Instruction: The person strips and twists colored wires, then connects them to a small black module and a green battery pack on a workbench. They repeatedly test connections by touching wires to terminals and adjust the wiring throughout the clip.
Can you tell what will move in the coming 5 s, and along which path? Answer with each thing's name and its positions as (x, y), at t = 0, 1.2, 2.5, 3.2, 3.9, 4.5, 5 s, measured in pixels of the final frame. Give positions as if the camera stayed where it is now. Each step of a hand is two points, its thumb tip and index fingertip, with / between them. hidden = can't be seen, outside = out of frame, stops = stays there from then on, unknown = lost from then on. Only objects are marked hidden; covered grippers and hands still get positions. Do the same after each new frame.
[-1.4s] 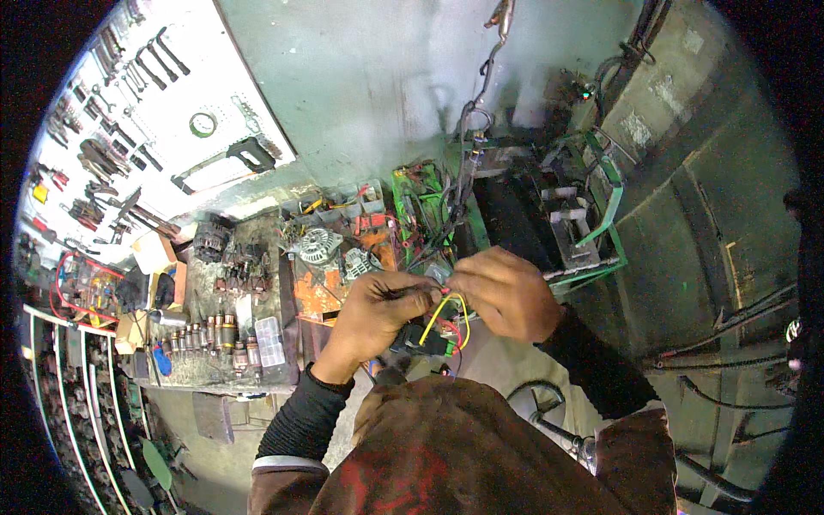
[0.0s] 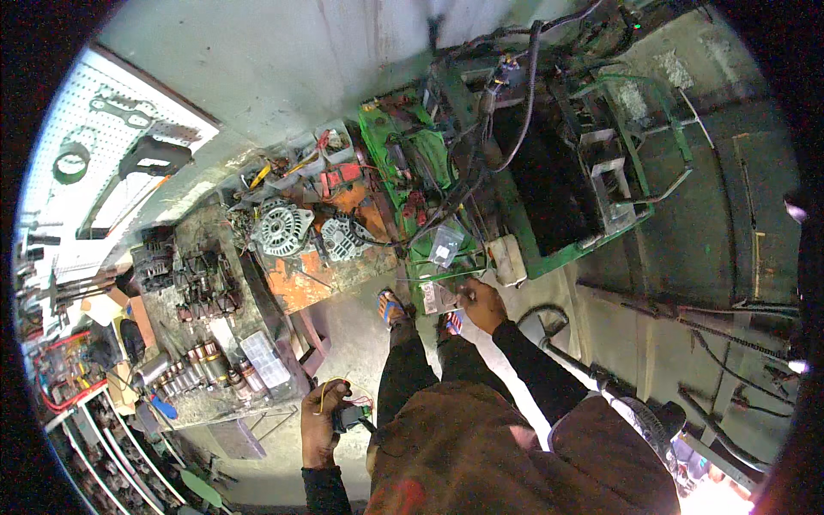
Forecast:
black relay module with colored wires: (349, 415) (321, 410) (270, 396) (284, 404) (277, 421) (297, 396) (319, 423)
left hand: (341, 388)/(347, 387) (314, 381)/(323, 379) (254, 372)/(259, 362) (267, 378)/(273, 370) (256, 396)/(264, 386) (281, 371)/(291, 366) (305, 395)/(314, 389)
right hand: (455, 299)/(454, 286) (295, 228)/(292, 232) (267, 320)/(263, 330) (402, 210)/(407, 207) (274, 267)/(288, 267) (410, 286)/(413, 284) (422, 238)/(412, 238)

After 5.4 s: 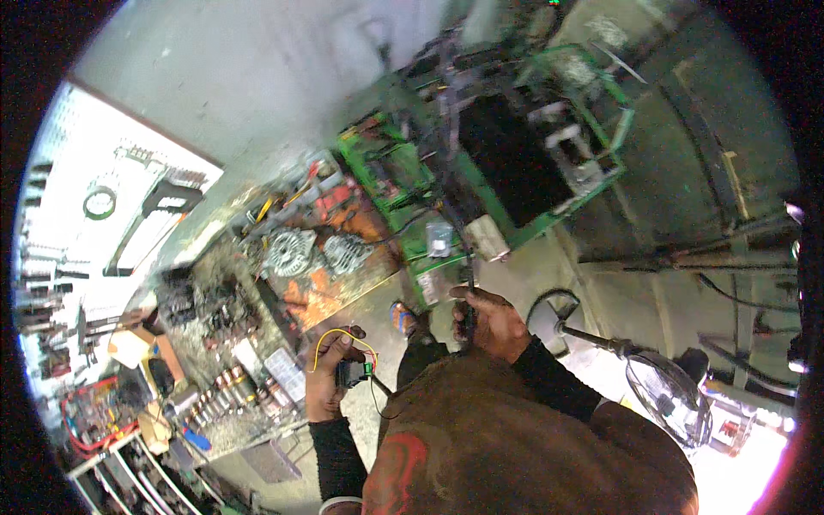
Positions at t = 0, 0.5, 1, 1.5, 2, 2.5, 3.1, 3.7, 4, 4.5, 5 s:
black relay module with colored wires: (352, 372) (516, 347) (543, 341) (536, 246) (538, 184) (562, 145) (546, 83) (562, 87) (593, 93) (587, 88) (593, 94)
small dark wire-stripping knife: (469, 313) (569, 279) (583, 235) (535, 199) (545, 152) hidden hidden hidden hidden hidden hidden
left hand: (345, 335)/(352, 331) (523, 298)/(517, 293) (547, 284)/(537, 272) (543, 185)/(542, 184) (542, 137)/(534, 134) (540, 97)/(528, 101) (497, 63)/(492, 57) (542, 70)/(532, 75) (592, 73)/(579, 71) (570, 67)/(564, 67) (589, 64)/(578, 66)
right hand: (469, 295)/(454, 291) (586, 267)/(568, 247) (589, 250)/(569, 239) (529, 235)/(527, 216) (554, 190)/(538, 155) (581, 108)/(575, 96) (586, 154)/(585, 135) (615, 112)/(614, 99) (608, 95)/(605, 81) (613, 86)/(614, 65) (604, 81)/(606, 69)

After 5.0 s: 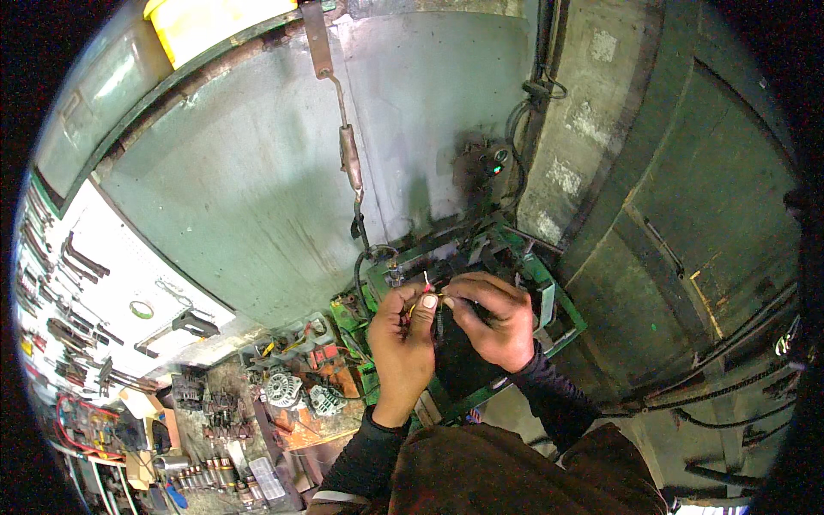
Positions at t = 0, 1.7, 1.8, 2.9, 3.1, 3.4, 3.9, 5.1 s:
black relay module with colored wires: (435, 322) (440, 323) (441, 324) (449, 301) (454, 297) (458, 293) (448, 257) (444, 272)
left hand: (429, 296)/(429, 295) (438, 302)/(438, 298) (438, 301)/(439, 298) (444, 270)/(445, 265) (436, 262)/(436, 261) (408, 253)/(408, 244) (361, 202)/(363, 200) (366, 203)/(365, 204)
right hand: (454, 303)/(453, 292) (472, 313)/(463, 295) (471, 312)/(462, 295) (489, 301)/(480, 303) (471, 304)/(446, 306) (470, 266)/(454, 275) (459, 234)/(459, 249) (453, 229)/(440, 247)

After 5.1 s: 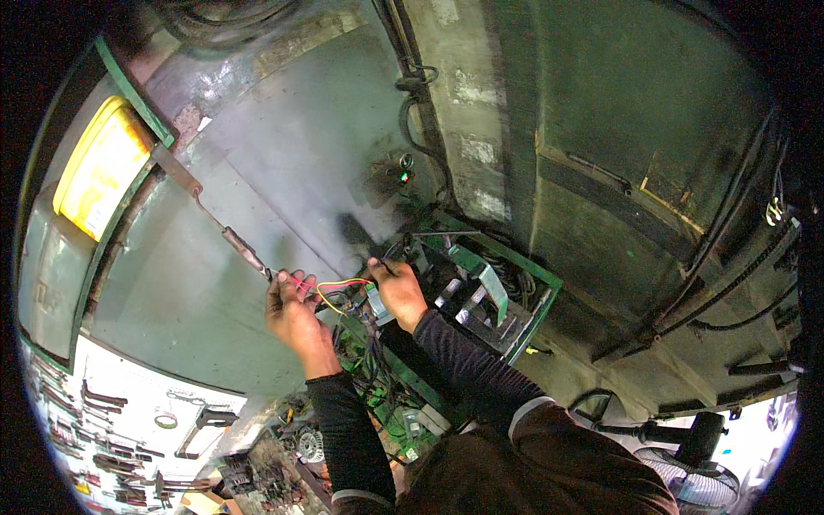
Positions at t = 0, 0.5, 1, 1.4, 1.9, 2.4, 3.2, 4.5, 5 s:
black relay module with colored wires: (377, 300) (383, 297) (379, 289) (379, 291) (377, 289) (380, 283) (381, 286) (359, 308) (379, 291)
left hand: (281, 274)/(284, 273) (287, 271)/(290, 269) (284, 271)/(288, 269) (284, 272)/(286, 269) (282, 271)/(284, 267) (285, 267)/(287, 265) (285, 270)/(292, 268) (326, 289)/(329, 292) (289, 288)/(293, 286)
right hand: (370, 258)/(368, 278) (375, 253)/(371, 270) (380, 249)/(374, 261) (379, 248)/(375, 261) (381, 245)/(374, 260) (386, 241)/(377, 255) (385, 243)/(376, 258) (374, 308)/(359, 291) (385, 252)/(382, 262)

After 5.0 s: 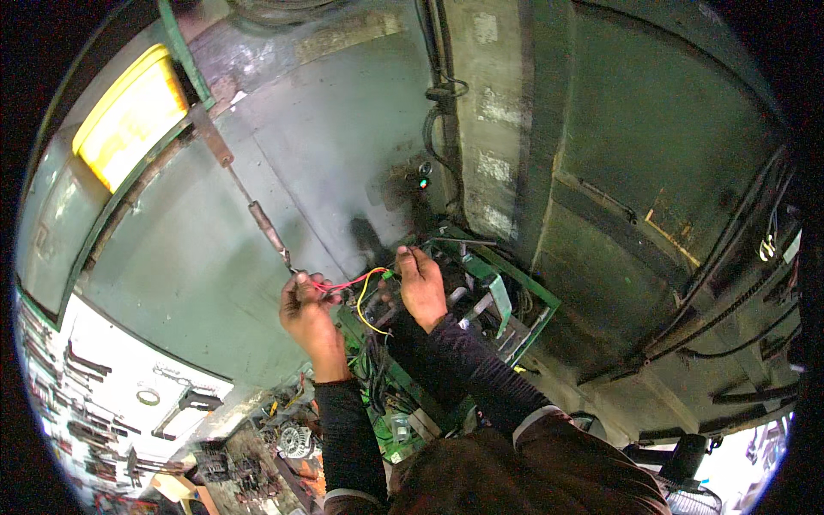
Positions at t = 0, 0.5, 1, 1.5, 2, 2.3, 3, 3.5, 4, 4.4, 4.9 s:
left hand: (304, 274)/(307, 273) (301, 262)/(307, 262) (296, 259)/(300, 256) stops

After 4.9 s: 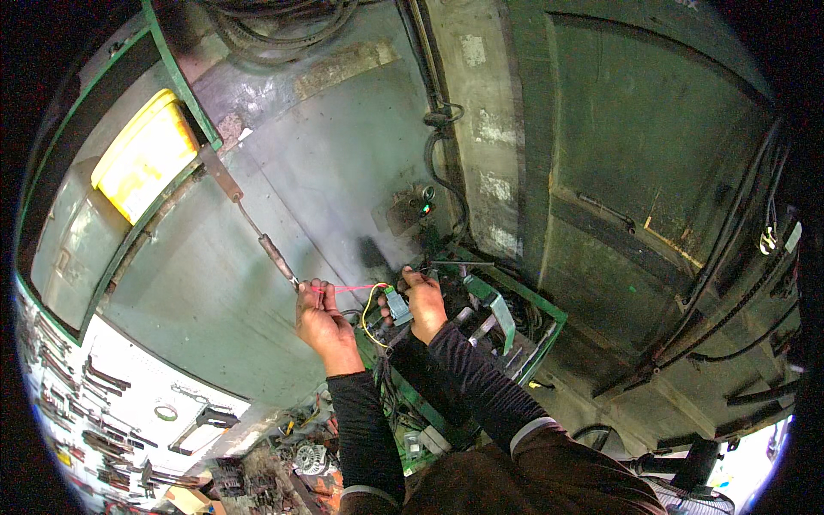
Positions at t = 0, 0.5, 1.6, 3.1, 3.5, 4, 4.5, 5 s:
black relay module with colored wires: (397, 304) (396, 302) (397, 302) (397, 299) (404, 302) (489, 299) (481, 315) (475, 313)
left hand: (301, 285)/(305, 281) (300, 285)/(304, 281) (300, 284)/(305, 278) (298, 285)/(304, 280) (306, 295)/(313, 287) (439, 341)/(438, 334) (436, 263)/(428, 265) (439, 263)/(433, 261)
right hand: (407, 267)/(402, 285) (407, 262)/(402, 279) (406, 265)/(400, 282) (408, 259)/(402, 280) (414, 261)/(409, 280) (502, 255)/(492, 272) (502, 276)/(490, 288) (494, 274)/(482, 281)

